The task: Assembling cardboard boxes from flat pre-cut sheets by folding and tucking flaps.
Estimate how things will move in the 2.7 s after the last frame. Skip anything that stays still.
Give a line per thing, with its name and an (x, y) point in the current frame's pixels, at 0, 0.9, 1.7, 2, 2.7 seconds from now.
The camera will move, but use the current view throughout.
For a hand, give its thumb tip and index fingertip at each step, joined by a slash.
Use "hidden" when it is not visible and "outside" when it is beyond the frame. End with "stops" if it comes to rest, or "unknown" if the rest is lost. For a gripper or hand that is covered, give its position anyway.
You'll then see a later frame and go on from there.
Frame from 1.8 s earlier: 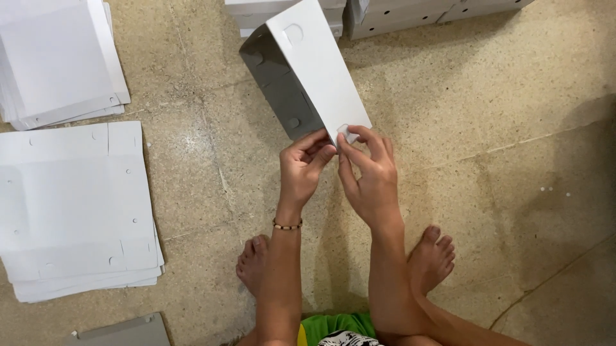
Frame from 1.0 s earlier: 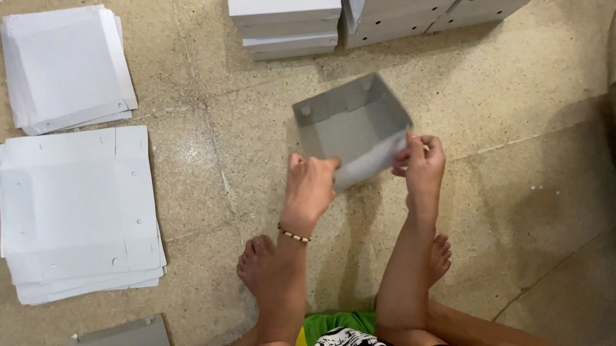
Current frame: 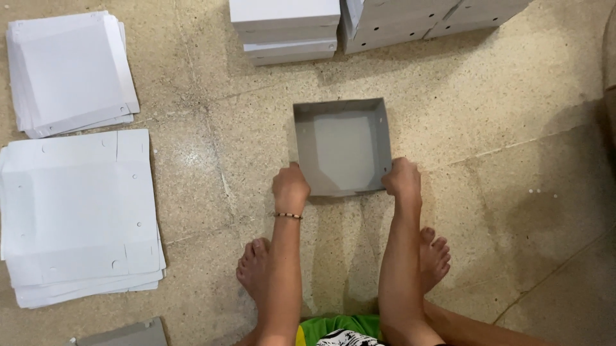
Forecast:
open grey and white cardboard box: (342, 149) (332, 135) (319, 153) (320, 154) (319, 159)
left hand: (296, 187)/(296, 174) (290, 163)/(261, 143) (265, 142)/(263, 136) (264, 141)/(263, 138) (267, 145)/(265, 145)
right hand: (393, 176)/(388, 181) (362, 166)/(378, 144) (386, 168)/(375, 172) (387, 165)/(380, 167) (361, 144)/(375, 133)

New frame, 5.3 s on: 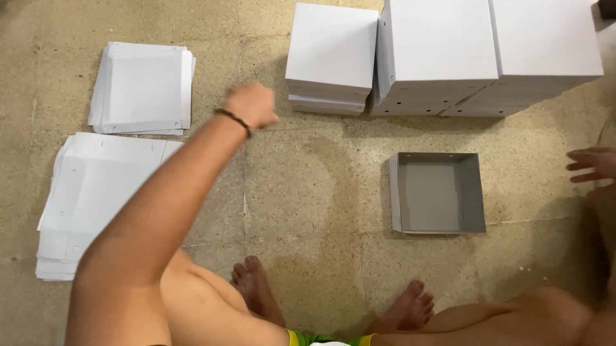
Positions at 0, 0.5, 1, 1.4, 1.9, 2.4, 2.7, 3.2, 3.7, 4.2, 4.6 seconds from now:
small grey and white cardboard sheet: (145, 88) (145, 88) (145, 88) (145, 88) (145, 88) (145, 88) (145, 88) (145, 88) (145, 88) (145, 88) (150, 101)
left hand: (267, 117)/(257, 112) (193, 130)/(180, 127) (168, 134)/(161, 139) (168, 138)/(160, 143) (171, 134)/(165, 141) (180, 128)/(176, 138) (175, 130)/(170, 141) (166, 143)/(164, 144) (189, 148)/(173, 124) (156, 142)/(125, 135) (163, 142)/(119, 135)

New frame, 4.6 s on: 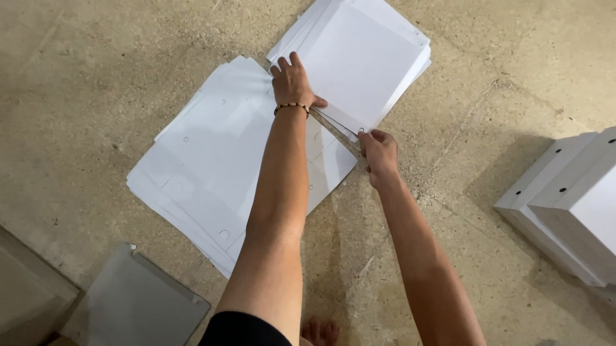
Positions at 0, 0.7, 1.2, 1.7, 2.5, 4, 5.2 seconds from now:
small grey and white cardboard sheet: (358, 63) (397, 92) (560, 283) outside (480, 337) (476, 345) (476, 345)
left hand: (323, 102)/(293, 64) (341, 103)/(321, 99) (445, 302)/(415, 284) (395, 312)/(364, 272) outside/(441, 333) outside/(437, 327) outside/(438, 325)
right hand: (363, 134)/(372, 133) (451, 141)/(445, 138) outside outside outside (460, 345)/(483, 322) (450, 324)/(481, 311)

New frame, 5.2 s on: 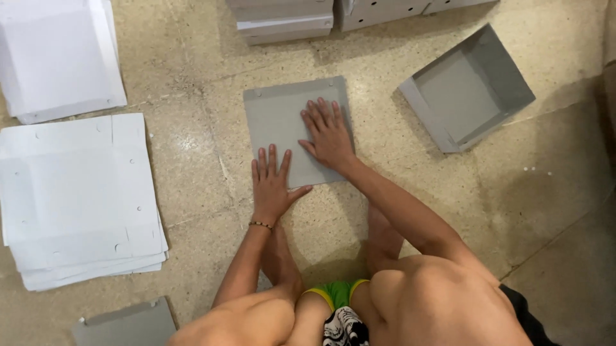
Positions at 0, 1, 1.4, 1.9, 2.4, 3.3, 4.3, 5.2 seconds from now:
small grey and white cardboard sheet: (298, 132) (300, 125) (327, 103) (308, 143) (312, 138) stops
left hand: (313, 188)/(289, 149) (308, 178)/(304, 158) (287, 151)/(293, 156) (276, 162)/(264, 169) (311, 155)/(293, 127) (313, 152)/(295, 123) unknown
right hand: (299, 140)/(304, 110) (349, 123)/(360, 97) (435, 102)/(437, 70) (347, 125)/(355, 105) (317, 151)/(321, 123) (389, 61)/(398, 37) (356, 86)/(379, 22) (325, 154)/(336, 125)

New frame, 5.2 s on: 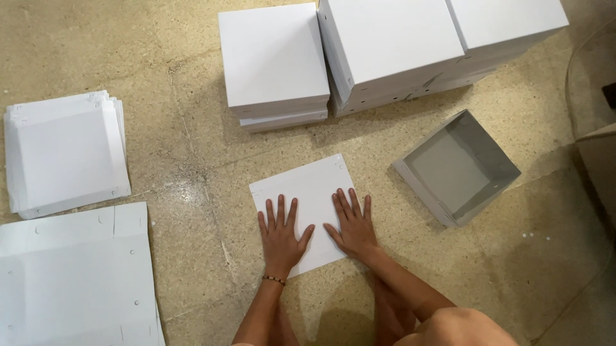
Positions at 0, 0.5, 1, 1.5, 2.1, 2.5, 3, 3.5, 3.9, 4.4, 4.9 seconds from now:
left hand: (314, 226)/(297, 200) (310, 241)/(291, 214) (311, 238)/(292, 211) (309, 206)/(291, 179) (302, 193)/(287, 169) (317, 223)/(305, 199) (320, 230)/(304, 207) (323, 253)/(313, 228) (325, 247)/(317, 222) (327, 242)/(317, 217) (323, 212)/(314, 190)
right hand: (325, 225)/(333, 197) (329, 220)/(342, 191) (329, 221)/(337, 190) (344, 201)/(356, 174) (339, 182)/(350, 155) (319, 232)/(323, 202) (351, 221)/(362, 193) (327, 248)/(329, 219) (354, 221)/(359, 195) (335, 233)/(337, 208) (332, 215)/(332, 189)

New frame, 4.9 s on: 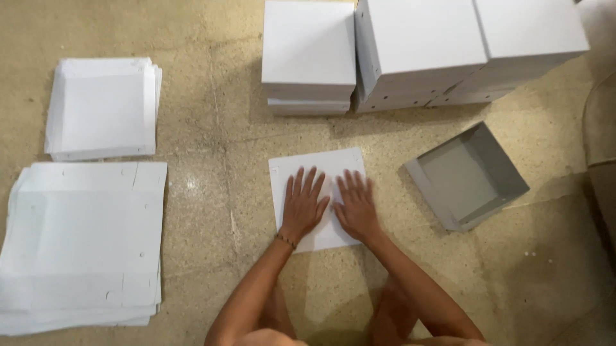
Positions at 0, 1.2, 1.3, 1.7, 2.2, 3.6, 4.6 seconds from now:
small grey and white cardboard sheet: (320, 200) (313, 191) (315, 193) (320, 203) (336, 189) (322, 201) (321, 198)
left hand: (328, 196)/(322, 175) (319, 227)/(293, 198) (323, 232)/(294, 199) (338, 268)/(321, 214) (298, 222)/(300, 213) (316, 206)/(298, 179) (311, 249)/(308, 247)
right hand: (335, 202)/(339, 177) (343, 213)/(360, 187) (346, 212)/(364, 188) (363, 201)/(378, 188) (377, 212)/(378, 173) (332, 186)/(338, 162) (356, 241)/(358, 237)

